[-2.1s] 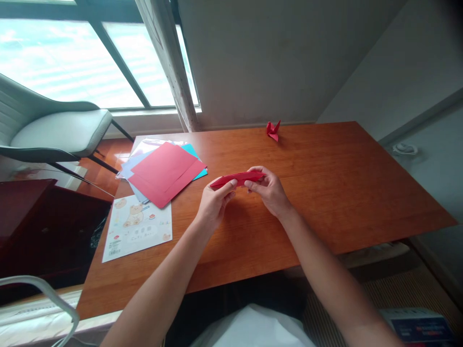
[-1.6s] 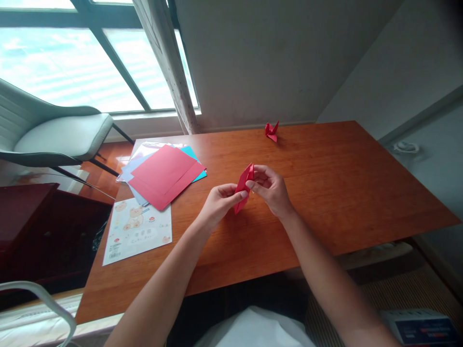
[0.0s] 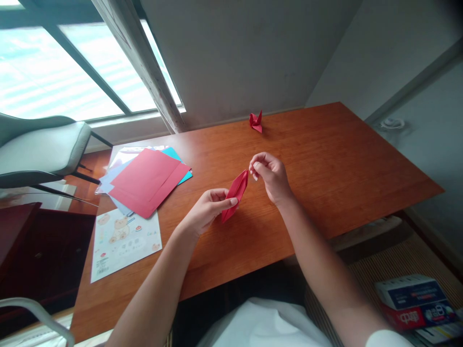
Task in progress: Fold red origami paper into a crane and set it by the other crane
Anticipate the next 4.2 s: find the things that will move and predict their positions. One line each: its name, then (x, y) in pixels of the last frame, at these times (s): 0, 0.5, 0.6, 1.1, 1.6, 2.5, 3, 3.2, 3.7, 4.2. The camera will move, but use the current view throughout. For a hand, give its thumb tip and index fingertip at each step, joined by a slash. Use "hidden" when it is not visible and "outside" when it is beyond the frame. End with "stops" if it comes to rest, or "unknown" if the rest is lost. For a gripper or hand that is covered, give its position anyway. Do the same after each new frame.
red origami paper: (235, 192) (230, 185) (231, 185) (232, 184) (232, 185) (234, 186) (233, 188) (234, 190) (227, 185) (233, 187)
left hand: (239, 200)/(238, 202) (235, 191)/(235, 192) (233, 190)/(235, 195) (231, 188)/(232, 198) (231, 189)/(231, 199) (237, 194)/(236, 197) (237, 194)/(238, 197) (238, 195)/(240, 199) (233, 189)/(234, 192) (240, 195)/(240, 199)
right hand: (252, 164)/(252, 166) (239, 171)/(237, 173) (241, 169)/(240, 169) (245, 169)/(245, 168) (245, 171)/(246, 170) (241, 170)/(241, 170) (243, 166)/(237, 171) (241, 169)/(239, 173) (230, 179)/(229, 174) (232, 176)/(235, 184)

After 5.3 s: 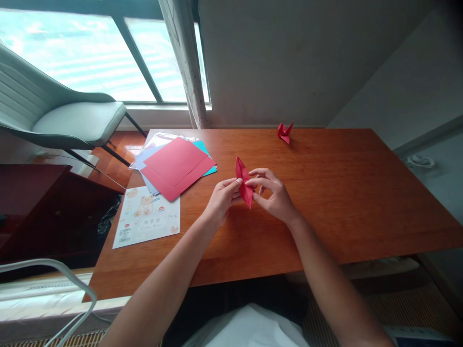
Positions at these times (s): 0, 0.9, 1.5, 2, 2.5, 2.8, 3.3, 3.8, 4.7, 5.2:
left hand: (246, 180)/(252, 184) (248, 181)/(251, 183) (255, 185)/(258, 182) (255, 186)/(258, 185) (252, 181)/(250, 183) (254, 184)/(246, 181) (254, 185)/(245, 184) (252, 189)/(251, 190) (253, 182)/(249, 184) (253, 181)/(251, 184)
right hand: (252, 193)/(246, 186) (255, 188)/(249, 181) (256, 184)/(254, 180) (255, 184)/(255, 184) (257, 181)/(256, 182) (254, 186)/(253, 186) (254, 188)/(254, 186) (253, 188)/(252, 188) (254, 184)/(259, 185) (255, 182)/(255, 183)

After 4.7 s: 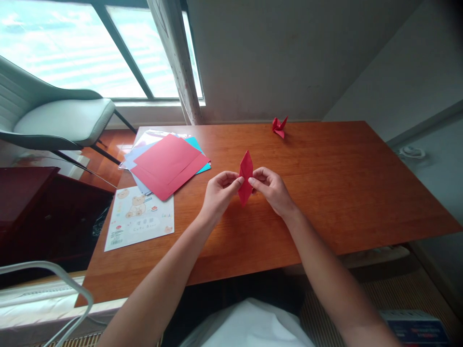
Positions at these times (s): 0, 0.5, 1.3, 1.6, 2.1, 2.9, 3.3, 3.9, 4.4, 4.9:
red origami paper: (246, 177) (247, 176) (248, 175) (250, 173) (248, 177) (244, 179) (243, 178) (247, 177) (236, 176) (235, 175)
left hand: (246, 178)/(242, 181) (246, 177)/(245, 181) (244, 181)/(244, 176) (246, 182)/(245, 178) (251, 183)/(247, 183) (250, 182)/(250, 184) (250, 180)/(252, 181) (254, 186)/(255, 187) (246, 182)/(248, 183) (238, 181)/(239, 181)
right hand: (248, 180)/(253, 181) (249, 178)/(249, 179) (251, 182)/(251, 179) (250, 180)/(251, 177) (250, 182)/(256, 180) (250, 179)/(249, 173) (251, 180)/(250, 167) (252, 179)/(251, 175) (245, 188)/(234, 183) (245, 189)/(233, 182)

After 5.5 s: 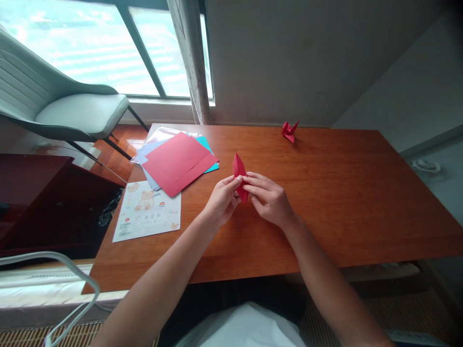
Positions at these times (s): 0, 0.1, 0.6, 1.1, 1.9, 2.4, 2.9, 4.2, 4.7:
red origami paper: (240, 175) (241, 176) (252, 177) (254, 177) (259, 179) (258, 179) (259, 190) (253, 185) (253, 187)
left hand: (247, 178)/(247, 179) (247, 177)/(249, 178) (257, 181)/(263, 176) (255, 180)/(255, 182) (253, 179)/(258, 185) (261, 184)/(264, 189) (261, 185)/(265, 192) (257, 181)/(259, 184) (258, 182)/(257, 191)
right hand: (252, 194)/(239, 189) (256, 188)/(246, 184) (256, 179)/(251, 188) (257, 181)/(254, 188) (258, 181)/(258, 183) (261, 179)/(258, 183) (260, 181)/(252, 176) (258, 181)/(258, 181) (257, 183)/(259, 184)

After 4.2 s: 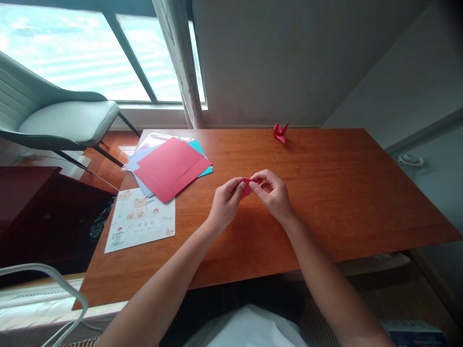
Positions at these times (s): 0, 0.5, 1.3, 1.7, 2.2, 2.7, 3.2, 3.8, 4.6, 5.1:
red origami paper: (246, 187) (247, 189) (244, 186) (243, 190) (247, 180) (249, 184) (250, 185) (249, 181) (239, 175) (240, 176)
left hand: (250, 183)/(252, 186) (251, 184)/(251, 193) (253, 191)/(247, 195) (249, 195)/(245, 195) (248, 185)/(243, 188) (251, 188)/(246, 190) (253, 190)/(247, 194) (254, 188)/(249, 191) (247, 182)/(246, 181) (248, 183)/(249, 183)
right hand: (251, 183)/(251, 182) (250, 185)/(252, 186) (251, 184)/(254, 187) (250, 186)/(252, 191) (247, 190)/(249, 194) (252, 184)/(252, 191) (253, 183)/(254, 193) (251, 180)/(250, 184) (251, 183)/(248, 181) (250, 186)/(242, 180)

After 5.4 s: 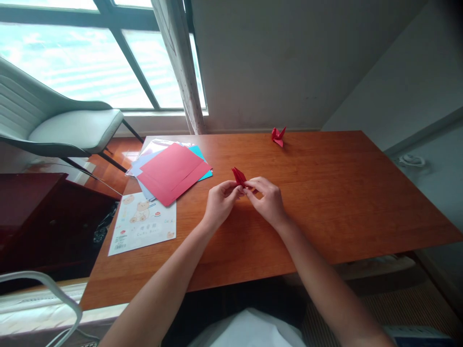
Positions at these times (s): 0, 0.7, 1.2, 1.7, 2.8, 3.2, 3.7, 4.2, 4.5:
red origami paper: (239, 177) (245, 179) (247, 184) (250, 189) (250, 189) (249, 188) (242, 182) (246, 179) (247, 184)
left hand: (246, 187)/(245, 188) (247, 190)/(246, 188) (247, 191)/(246, 190) (251, 194)/(250, 195) (253, 193)/(248, 195) (250, 189)/(245, 199) (245, 185)/(238, 195) (248, 189)/(243, 190) (248, 193)/(245, 191)
right hand: (245, 189)/(241, 186) (247, 188)/(245, 186) (247, 189)/(246, 187) (251, 189)/(251, 189) (251, 184)/(250, 184) (249, 187)/(249, 191) (242, 193)/(243, 193) (249, 184)/(248, 186) (252, 184)/(249, 184)

